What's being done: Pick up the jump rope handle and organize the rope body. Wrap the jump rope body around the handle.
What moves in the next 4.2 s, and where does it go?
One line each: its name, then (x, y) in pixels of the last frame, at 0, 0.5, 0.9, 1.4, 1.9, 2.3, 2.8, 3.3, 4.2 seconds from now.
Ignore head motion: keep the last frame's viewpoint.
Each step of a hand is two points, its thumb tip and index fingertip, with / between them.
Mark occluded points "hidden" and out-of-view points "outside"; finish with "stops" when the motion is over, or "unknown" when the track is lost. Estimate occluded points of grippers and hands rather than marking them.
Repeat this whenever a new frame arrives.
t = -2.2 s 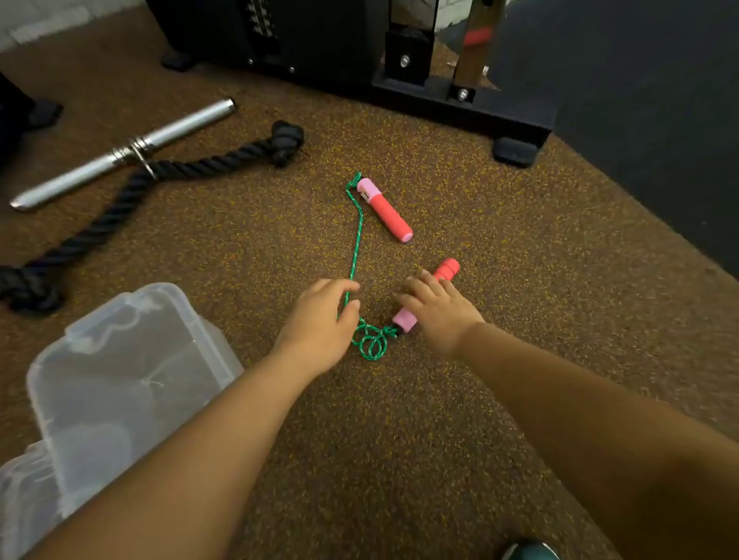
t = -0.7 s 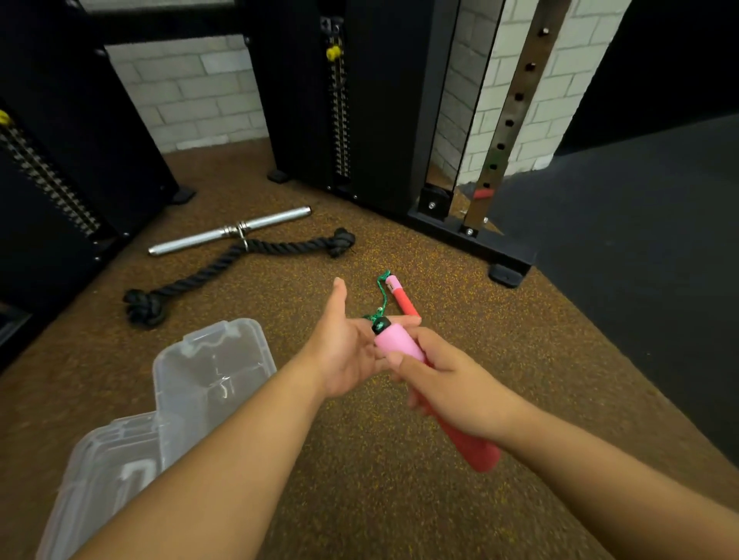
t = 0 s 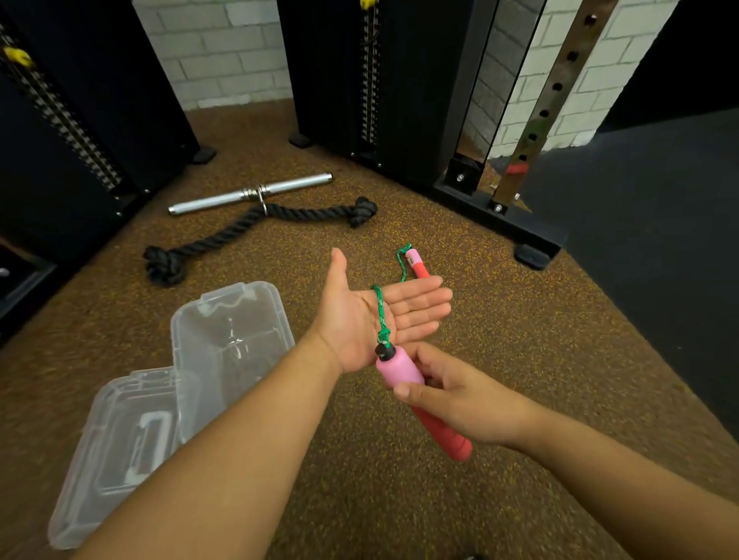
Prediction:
green jump rope with pink and red handles: (385, 337) (381, 363) (381, 369) (336, 364) (241, 343) (182, 400) (165, 394) (202, 410) (188, 416)
left hand: (342, 245)/(443, 291) (404, 284)/(451, 307) (405, 293)/(457, 322) (391, 300)/(434, 342) (268, 250)/(321, 277) (201, 299)/(255, 320) (187, 298)/(228, 325) (246, 313)/(298, 359) (202, 304)/(294, 388)
right hand: (395, 388)/(383, 362) (395, 413)/(386, 400) (383, 416)/(379, 389) unknown

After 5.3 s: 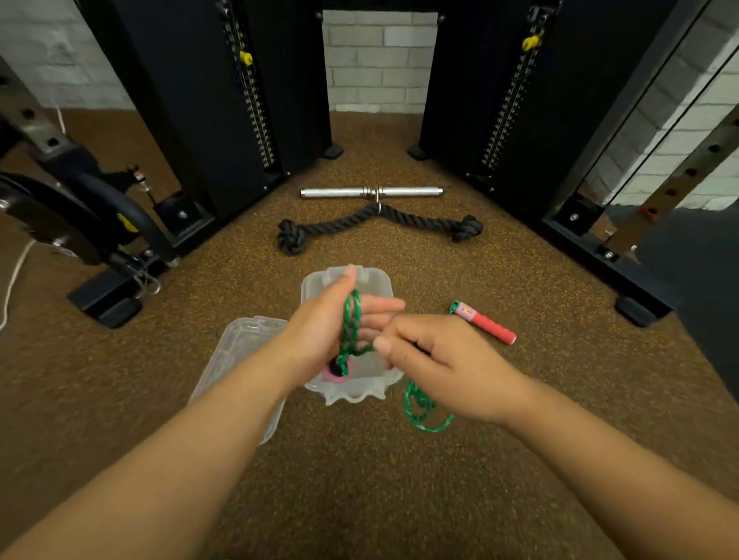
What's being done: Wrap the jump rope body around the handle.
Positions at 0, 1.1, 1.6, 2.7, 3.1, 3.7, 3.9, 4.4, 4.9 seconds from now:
green jump rope with pink and red handles: (350, 335) (334, 325) (315, 314) (319, 316) (347, 353) (329, 337) (330, 344) (336, 324) (328, 369)
left hand: (352, 269)/(402, 312) (342, 257)/(363, 285) (314, 245)/(335, 267) (288, 234)/(362, 267) (341, 255)/(407, 354) (359, 262)/(357, 300) (345, 249)/(329, 297) (329, 255)/(387, 294) (380, 275)/(353, 328)
right hand: (377, 342)/(390, 365) (420, 322)/(409, 331) (439, 314)/(448, 329) (338, 388)/(364, 394) (398, 271)/(409, 310) (404, 289)/(399, 323) (391, 299)/(381, 326) (347, 363)/(363, 376) (392, 287)/(398, 322)

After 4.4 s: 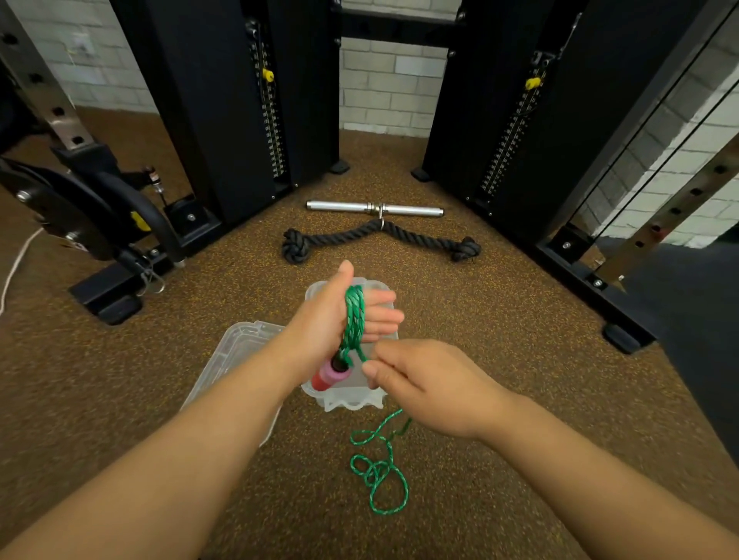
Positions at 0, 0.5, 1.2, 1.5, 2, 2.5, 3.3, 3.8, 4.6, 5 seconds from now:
green jump rope with pink and red handles: (352, 328) (343, 369) (339, 325) (360, 335) (358, 379) (354, 356) (348, 345) (368, 339) (387, 325) (401, 315)
left hand: (348, 263)/(399, 303) (397, 284)/(372, 331) (343, 255)/(378, 274) (378, 278)/(400, 337) (406, 299)/(371, 335) (395, 335)/(398, 346) (387, 322)/(404, 337) (346, 245)/(426, 335) (403, 355)/(394, 360) (420, 334)/(411, 349)
right hand: (363, 364)/(375, 379) (405, 297)/(409, 330) (358, 365)/(381, 377) (370, 327)/(377, 352) (394, 302)/(365, 330) (387, 334)/(378, 343) (383, 318)/(374, 327) (389, 321)/(365, 318) (366, 365)/(362, 333) (384, 353)/(383, 309)

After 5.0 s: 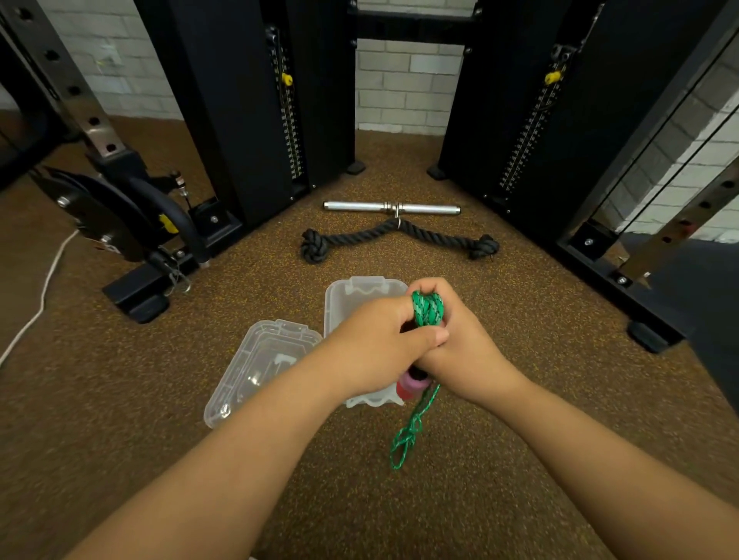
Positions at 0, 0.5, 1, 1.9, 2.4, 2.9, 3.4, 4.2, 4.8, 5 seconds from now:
green jump rope with pink and red handles: (426, 312) (427, 312) (391, 306) (392, 319) (386, 312) (373, 289) (395, 318) (396, 306) (394, 305) (370, 301)
left hand: (446, 330)/(437, 344) (414, 282)/(433, 284) (393, 263)/(420, 267) (417, 275)/(429, 324) (386, 261)/(406, 277) (364, 240)/(412, 274) (410, 296)/(424, 312) (390, 266)/(397, 290) (383, 263)/(395, 290) (371, 256)/(402, 265)
right hand: (409, 349)/(408, 306) (407, 319)/(410, 283) (433, 310)/(414, 294) (431, 286)/(424, 303) (442, 294)/(431, 291) (392, 342)/(380, 349) (455, 263)/(448, 295) (427, 299)/(411, 300) (440, 297)/(427, 306) (395, 346)/(388, 350)

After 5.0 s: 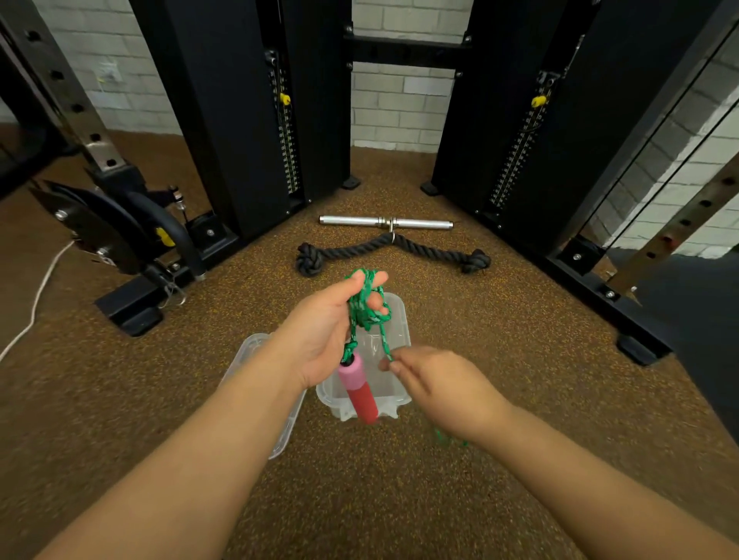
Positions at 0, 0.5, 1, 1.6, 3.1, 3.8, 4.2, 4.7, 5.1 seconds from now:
green jump rope with pink and red handles: (365, 314) (376, 326) (381, 326) (375, 322) (370, 322) (360, 309) (360, 309) (388, 334) (366, 312)
left hand: (366, 270)/(396, 280) (372, 273)/(403, 333) (384, 292)/(404, 327) (371, 271)/(372, 314) (371, 278)/(375, 306) (349, 264)/(358, 294) (350, 268)/(359, 297) (385, 292)/(390, 321) (353, 264)/(369, 285)
right hand: (389, 359)/(382, 363) (419, 286)/(406, 310) (423, 296)/(401, 318) (425, 308)/(411, 331) (423, 316)/(404, 324) (426, 338)/(442, 331) (427, 330)/(414, 335) (395, 346)/(387, 349) (363, 391)/(364, 396)

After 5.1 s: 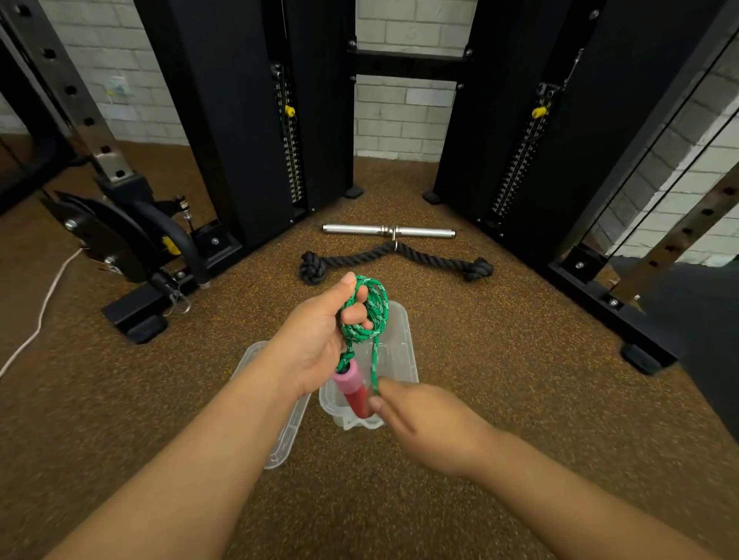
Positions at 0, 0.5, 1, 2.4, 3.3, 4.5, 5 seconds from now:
green jump rope with pink and red handles: (369, 321) (398, 360) (371, 313) (399, 337) (398, 342) (397, 328) (401, 353)
left hand: (357, 273)/(373, 294) (412, 309)/(411, 354) (359, 265)/(381, 280) (412, 351)/(419, 334) (401, 302)/(428, 298) (403, 303)/(421, 285) (402, 325)/(428, 313)
right hand: (366, 400)/(368, 405) (435, 293)/(430, 321) (404, 342)/(400, 371) (401, 357)/(392, 347) (406, 338)/(396, 339) (403, 343)/(390, 366) (411, 355)/(419, 355)

